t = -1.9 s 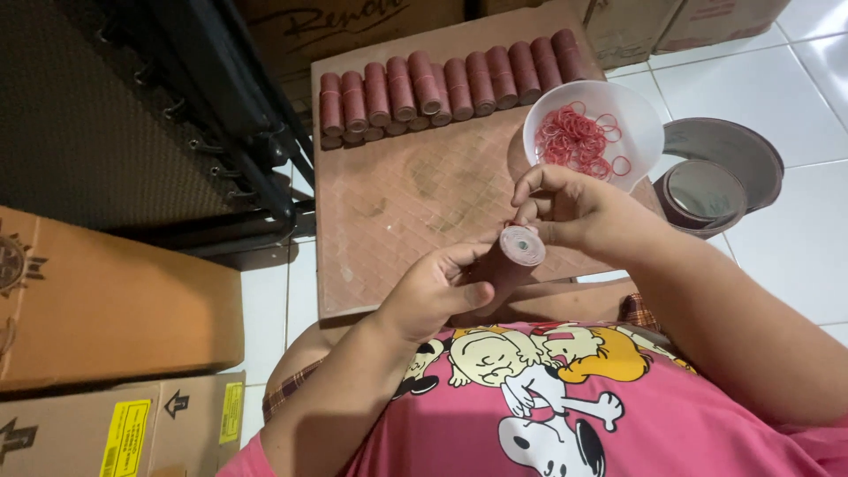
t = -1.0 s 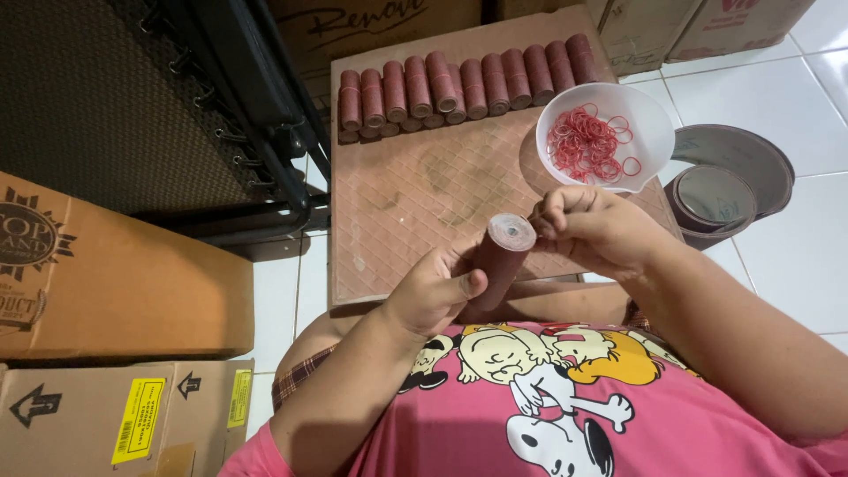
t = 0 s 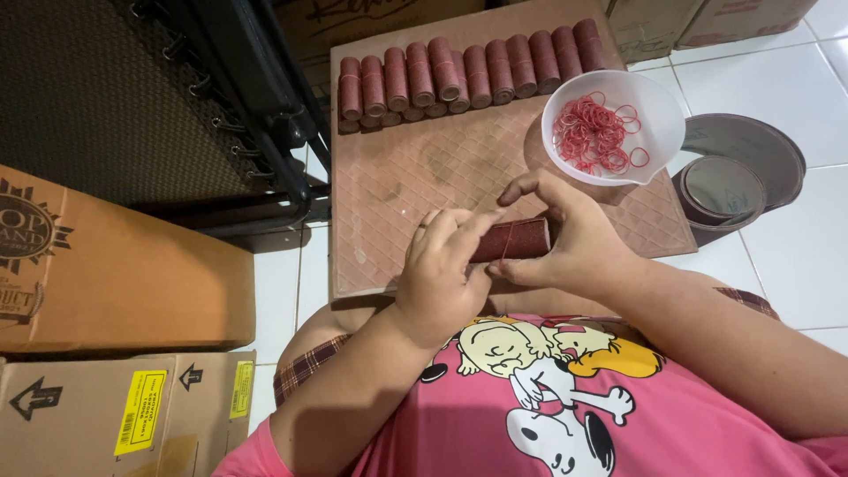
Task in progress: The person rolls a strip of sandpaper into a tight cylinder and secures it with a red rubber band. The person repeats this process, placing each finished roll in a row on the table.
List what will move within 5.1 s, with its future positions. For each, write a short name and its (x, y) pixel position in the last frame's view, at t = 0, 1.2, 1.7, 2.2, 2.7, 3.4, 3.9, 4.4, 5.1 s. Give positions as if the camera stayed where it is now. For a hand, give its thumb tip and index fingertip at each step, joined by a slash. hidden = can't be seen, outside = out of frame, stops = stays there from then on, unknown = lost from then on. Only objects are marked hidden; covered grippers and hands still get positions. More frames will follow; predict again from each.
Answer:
rolled sandpaper cylinder: (501, 241) (504, 244) (480, 227) (464, 216) (452, 213) (474, 229) (496, 245) (503, 248) (503, 247)
red rubber band: (507, 240) (496, 245) (468, 234) (467, 236) (457, 227) (510, 199) (521, 234) (517, 237) (495, 247)
left hand: (485, 260)/(501, 214) (478, 266)/(500, 221) (485, 248)/(473, 207) (469, 226)/(461, 200) (450, 231)/(446, 198) (485, 256)/(462, 209) (492, 262)/(491, 225) (483, 270)/(496, 232) (488, 274)/(489, 227)
right hand: (502, 269)/(504, 204) (491, 269)/(496, 191) (503, 258)/(498, 184) (493, 302)/(508, 300) (596, 201)/(558, 152) (550, 216)/(560, 128) (510, 276)/(562, 127) (507, 281)/(532, 148) (505, 272)/(507, 188)

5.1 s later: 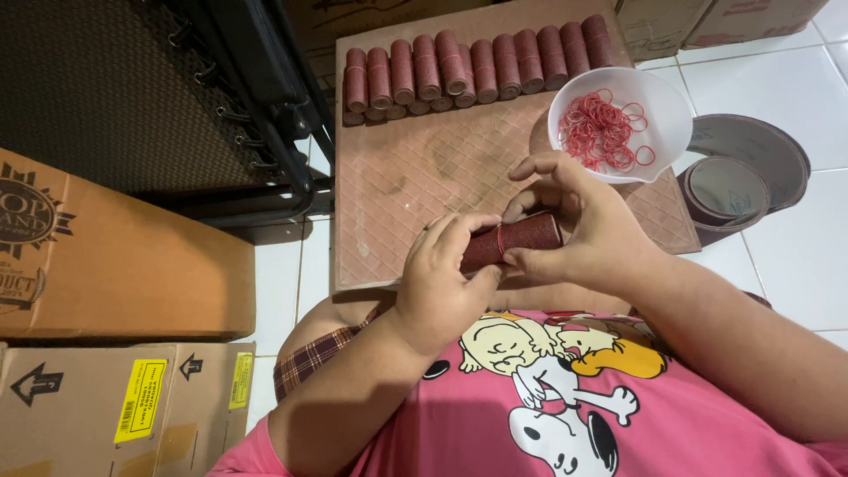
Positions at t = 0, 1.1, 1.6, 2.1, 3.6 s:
rolled sandpaper cylinder: (509, 241) (470, 215) (459, 201) (477, 78) (469, 45)
red rubber band: (501, 241) (471, 218) (462, 198) (477, 78) (468, 41)
left hand: (493, 268)/(496, 221) (454, 210)/(472, 196) (446, 186)/(452, 192) (416, 194)/(420, 183) (394, 187)/(396, 175)
right hand: (510, 267)/(515, 182) (478, 220)/(473, 179) (456, 256)/(471, 189) (474, 116)/(491, 82) (451, 84)/(460, 64)

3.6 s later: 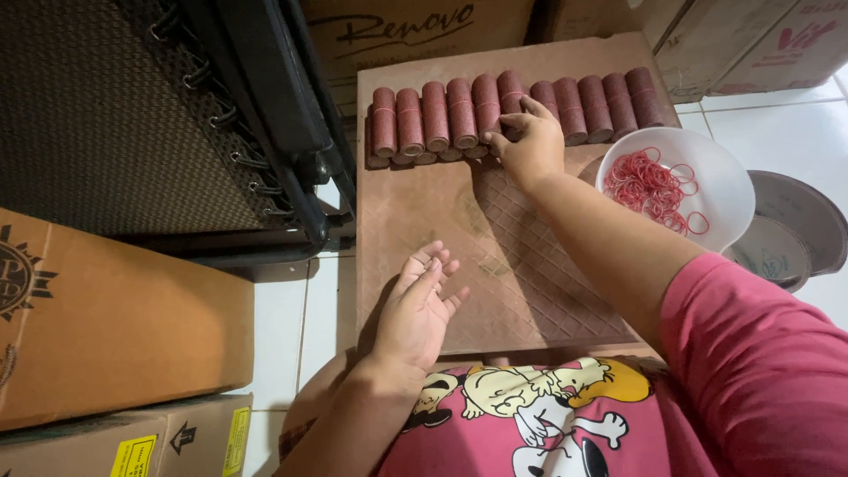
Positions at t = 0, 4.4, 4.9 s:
rolled sandpaper cylinder: (511, 97) (460, 97) (460, 97)
red rubber band: (511, 93) (459, 90) (459, 90)
left hand: (439, 262)/(438, 244) (366, 307)/(359, 292) outside
right hand: (490, 136)/(500, 115) outside outside

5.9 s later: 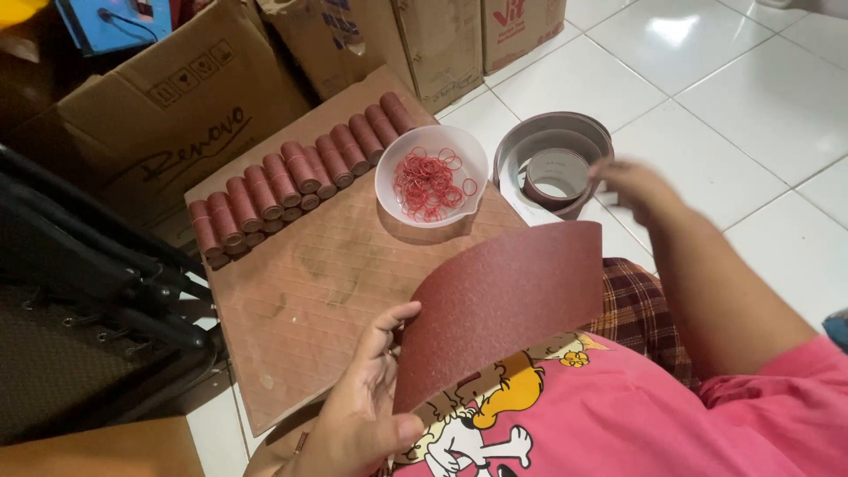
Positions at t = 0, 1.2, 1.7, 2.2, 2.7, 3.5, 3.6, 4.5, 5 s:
long sandpaper strip: (504, 298) (563, 295) (543, 251) (449, 248) (352, 319) (327, 276) (320, 274) (284, 307) (281, 305)
left hand: (416, 424)/(421, 304) (488, 458)/(474, 331) (440, 463)/(412, 334) outside/(269, 400) outside (246, 443)/(245, 436) (253, 438)/(258, 421) (298, 436)/(305, 425) (286, 421)/(275, 364)
right hand: (590, 174)/(587, 173) (600, 202)/(573, 185) (607, 137)/(595, 115) (508, 32)/(504, 9) (323, 61)/(307, 41) (299, 176)/(296, 163) (310, 181)/(306, 166) (358, 231)/(352, 231) (386, 336)/(373, 318)

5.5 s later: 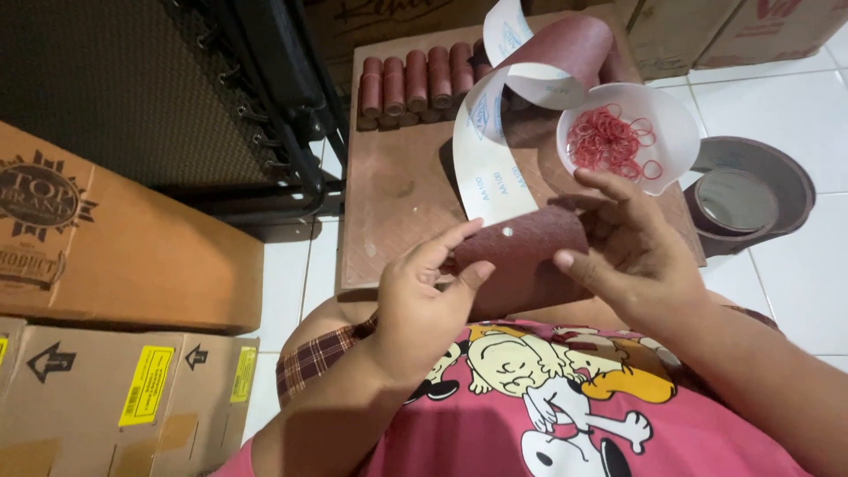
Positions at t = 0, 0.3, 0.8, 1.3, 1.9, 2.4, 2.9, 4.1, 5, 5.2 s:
left hand: (488, 267)/(479, 222) (505, 290)/(496, 238) (516, 298)/(512, 271) (516, 309)/(519, 309) (518, 319)/(527, 316) (506, 306)/(535, 289) (515, 321)/(538, 302) (505, 312)/(523, 310) (506, 296)/(511, 279) (485, 300)/(508, 278)
right hand: (563, 262)/(580, 179) (561, 271)/(556, 231) (564, 292)/(555, 272) (569, 304)/(559, 290) (574, 315)/(562, 306) (582, 304)/(558, 293) (559, 329)/(567, 307) (576, 316)/(568, 288) (565, 305)/(570, 280) (563, 303)/(571, 282)

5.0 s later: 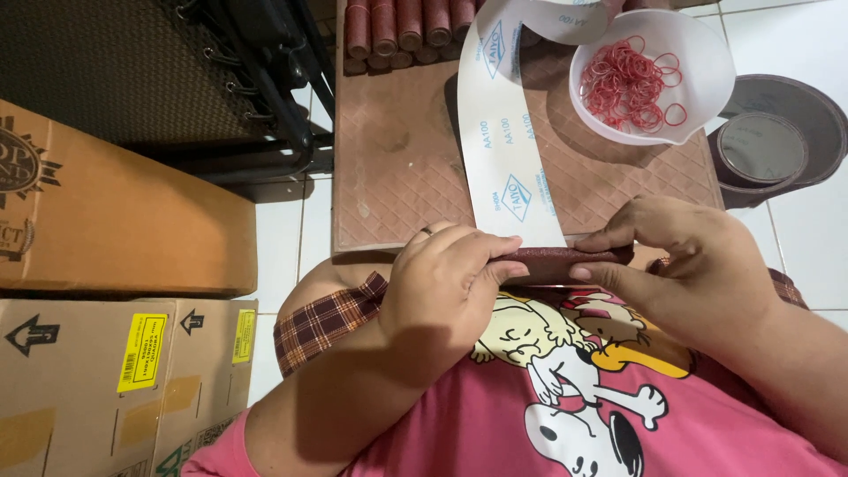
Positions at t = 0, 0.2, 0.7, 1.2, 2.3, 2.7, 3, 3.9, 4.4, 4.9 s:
left hand: (510, 264)/(516, 245) (487, 268)/(512, 244) (513, 271)/(515, 253) (503, 253)/(510, 260) (509, 245)/(519, 247) (502, 248)/(518, 254) (518, 234)/(519, 212) (525, 237)/(518, 206) (536, 246)/(516, 199) (525, 233)/(511, 198)
right hand: (576, 273)/(582, 245) (573, 270)/(583, 248) (574, 272)/(577, 255) (573, 265)/(570, 236) (562, 259)/(565, 228) (563, 248)/(564, 230) (571, 238)/(571, 229) (573, 234)/(568, 206) (571, 235)/(573, 201) (572, 229)/(579, 183)

